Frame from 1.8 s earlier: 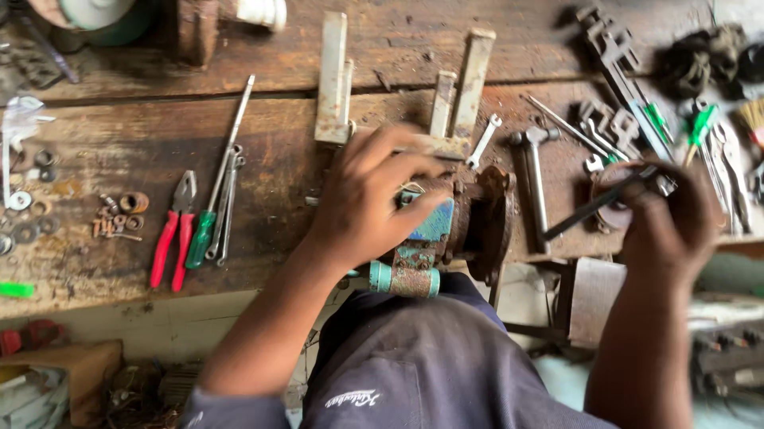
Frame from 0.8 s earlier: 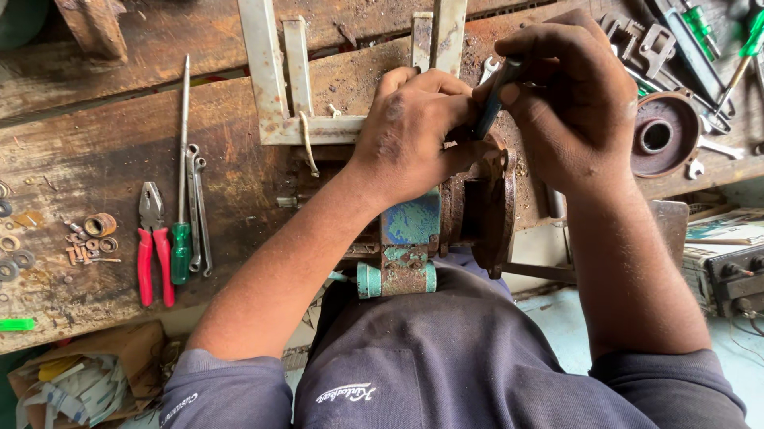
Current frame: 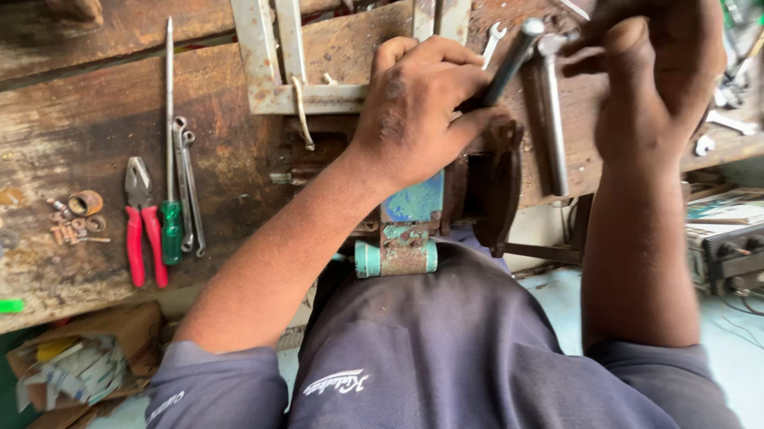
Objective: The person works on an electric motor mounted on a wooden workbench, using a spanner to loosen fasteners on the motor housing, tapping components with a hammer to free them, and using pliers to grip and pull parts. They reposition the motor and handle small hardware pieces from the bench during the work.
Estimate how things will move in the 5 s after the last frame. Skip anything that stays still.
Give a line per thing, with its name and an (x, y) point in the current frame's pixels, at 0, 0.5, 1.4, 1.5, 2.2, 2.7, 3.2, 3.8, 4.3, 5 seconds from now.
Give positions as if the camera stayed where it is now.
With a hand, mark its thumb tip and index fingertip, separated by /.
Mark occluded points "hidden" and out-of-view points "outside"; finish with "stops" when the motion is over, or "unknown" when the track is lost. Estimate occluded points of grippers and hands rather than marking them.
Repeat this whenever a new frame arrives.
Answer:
dark steel chisel: (505, 72) (509, 69) (483, 143) (484, 143) (488, 136) (494, 126) (492, 131) (495, 113) (492, 118) (481, 125)
ball-peen hammer: (552, 95) (553, 75) (644, 140) (664, 145) (721, 173) (716, 185) (693, 181) (736, 210) (683, 185) (738, 221)
left hand: (504, 117)/(492, 95) (514, 121)/(489, 100) (502, 163)/(493, 135) (502, 162)/(495, 134) (502, 157)/(500, 131) (509, 149)/(502, 123) (508, 153)/(502, 125) (506, 137)/(500, 110) (505, 136)/(503, 109) (495, 143)/(491, 113)
right hand: (604, 42)/outside (537, 88)/(554, 78) (624, 169)/(620, 152) (643, 178)/(644, 147) (697, 199)/(697, 179) (689, 210)/(701, 187) (671, 209)/(687, 181) (667, 213)/(732, 170) (651, 202)/(693, 166) (698, 234)/(752, 190)

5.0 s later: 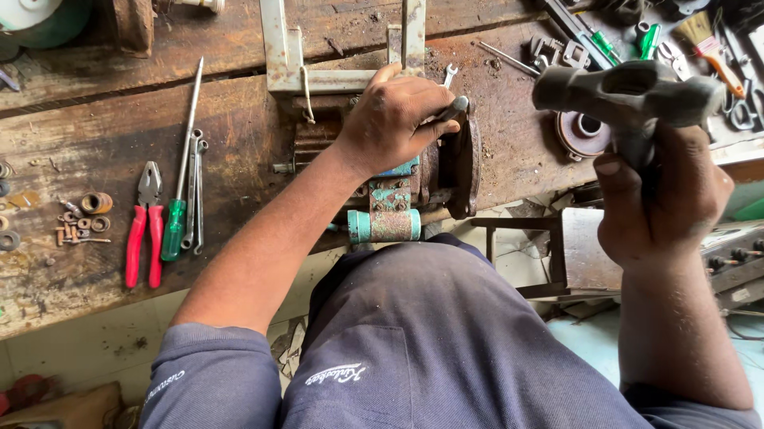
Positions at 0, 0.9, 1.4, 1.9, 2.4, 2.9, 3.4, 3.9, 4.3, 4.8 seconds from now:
dark steel chisel: (444, 114) (449, 124) (442, 109) (439, 113) (437, 118) (437, 77) (429, 76) (443, 61) (443, 69) (446, 68)
ball-peen hammer: (635, 133) (554, 149) (598, 137) (532, 127) (544, 145) (592, 144) (563, 118) (565, 82) stops
left hand: (457, 128)/(451, 104) (455, 133)/(450, 116) (453, 127)/(447, 104) (460, 123)/(448, 104) (469, 124)/(450, 110) (449, 106)/(432, 87) (437, 107)/(422, 84) (455, 82)/(439, 70) (454, 92)/(435, 76) (457, 89)/(438, 76)
right hand: (613, 152)/(639, 114) (540, 165)/(560, 122) (580, 147)/(605, 114) (533, 160)/(546, 115) (531, 171)/(556, 127) (580, 168)/(591, 134) (558, 137)/(560, 108) (559, 101)/(561, 72) (556, 101)/(562, 75) (553, 102)/(551, 77)

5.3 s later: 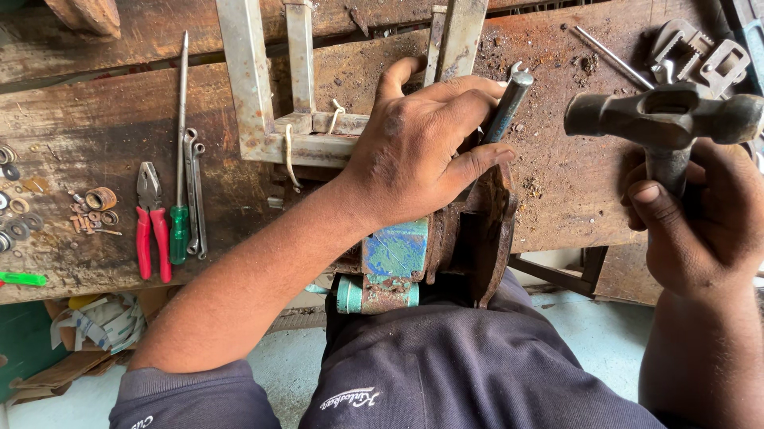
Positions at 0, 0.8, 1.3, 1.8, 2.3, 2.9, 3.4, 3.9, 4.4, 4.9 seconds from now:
ball-peen hammer: (667, 162) (670, 161) (675, 153) outside outside outside outside outside outside outside
right hand: (646, 188)/(673, 143) (648, 187)/(678, 131) (652, 181)/(674, 125) (659, 8)/outside outside outside outside/(735, 7) outside (755, 5)/outside (679, 24)/outside

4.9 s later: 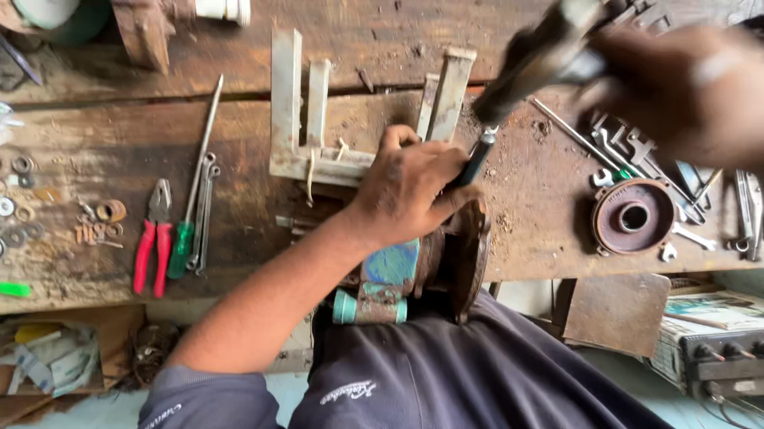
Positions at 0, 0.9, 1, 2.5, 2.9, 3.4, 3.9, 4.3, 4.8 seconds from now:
dark steel chisel: (470, 168) (474, 171) (473, 170) (473, 171) (476, 183) (476, 171) (475, 173) (477, 169) (470, 175)
ball-peen hammer: (575, 64) (714, 31) (699, 36) (631, 60) (707, 15) (654, 121) (648, 117) (619, 109) (549, 95)
left hand: (481, 191)/(465, 176) (477, 200)/(471, 180) (476, 200)/(473, 178) (476, 204)/(476, 171) (477, 210)/(470, 183) (483, 199)/(481, 169) (483, 200)/(473, 176) (477, 201)/(468, 172) (472, 199)/(471, 162)
right hand: (595, 105)/(590, 73) (631, 113)/(630, 88) (646, 102)/(642, 84) (637, 85)/(611, 62) (675, 77)/(655, 63) (653, 160)/(634, 123) (638, 158)/(629, 117) (612, 143)/(615, 123) (569, 135)/(591, 112)

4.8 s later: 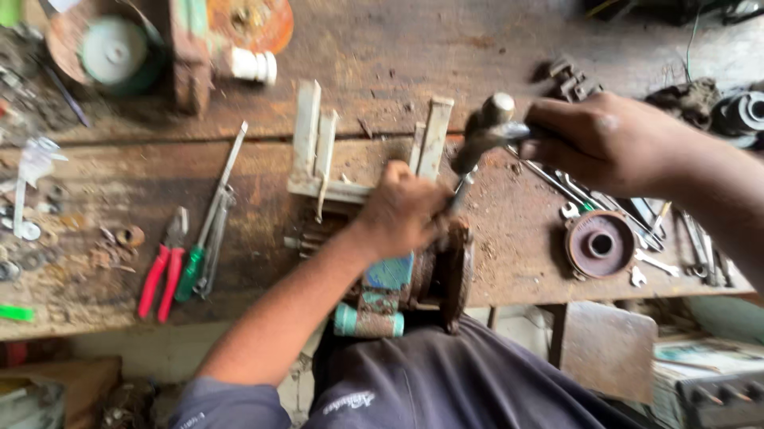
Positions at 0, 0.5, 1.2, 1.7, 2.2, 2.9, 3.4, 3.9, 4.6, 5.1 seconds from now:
ball-peen hammer: (511, 131) (550, 114) (552, 74) (597, 60) (552, 126) (651, 19) (546, 120) (541, 131) (536, 141) (594, 94)
right hand: (528, 160)/(544, 145) (558, 141)/(549, 130) (545, 93)/(547, 108) (603, 79)/(566, 79) (559, 154)/(545, 122) (641, 43)/(610, 62) (554, 141)/(538, 114) (546, 155)/(536, 133) (543, 164)/(535, 148) (581, 110)/(565, 114)

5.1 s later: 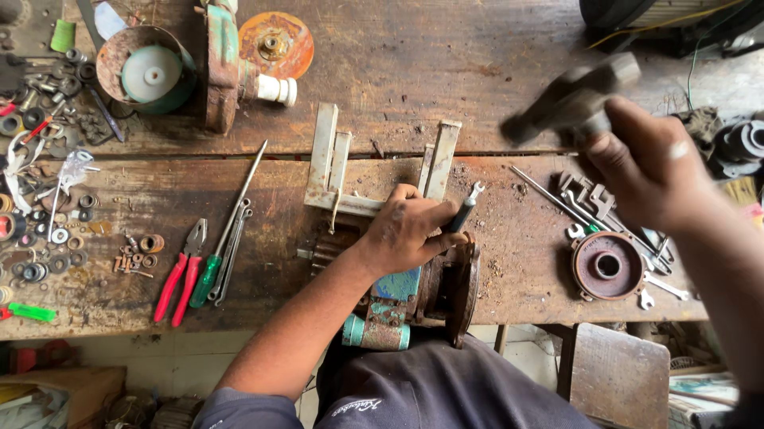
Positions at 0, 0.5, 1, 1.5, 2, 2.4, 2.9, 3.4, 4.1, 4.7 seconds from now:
ball-peen hammer: (591, 122) (592, 117) (662, 163) (589, 186) (568, 193) (566, 196) (600, 177) (549, 180) (535, 204) (602, 211)
right hand: (579, 136)/(566, 139) (595, 127)/(578, 135) (671, 189)/(640, 173) (587, 205)/(577, 190) (567, 210)/(564, 186) (571, 216)/(563, 189) (592, 190)/(580, 184) (577, 210)/(588, 200) (554, 207)/(571, 208) (599, 230)/(596, 206)

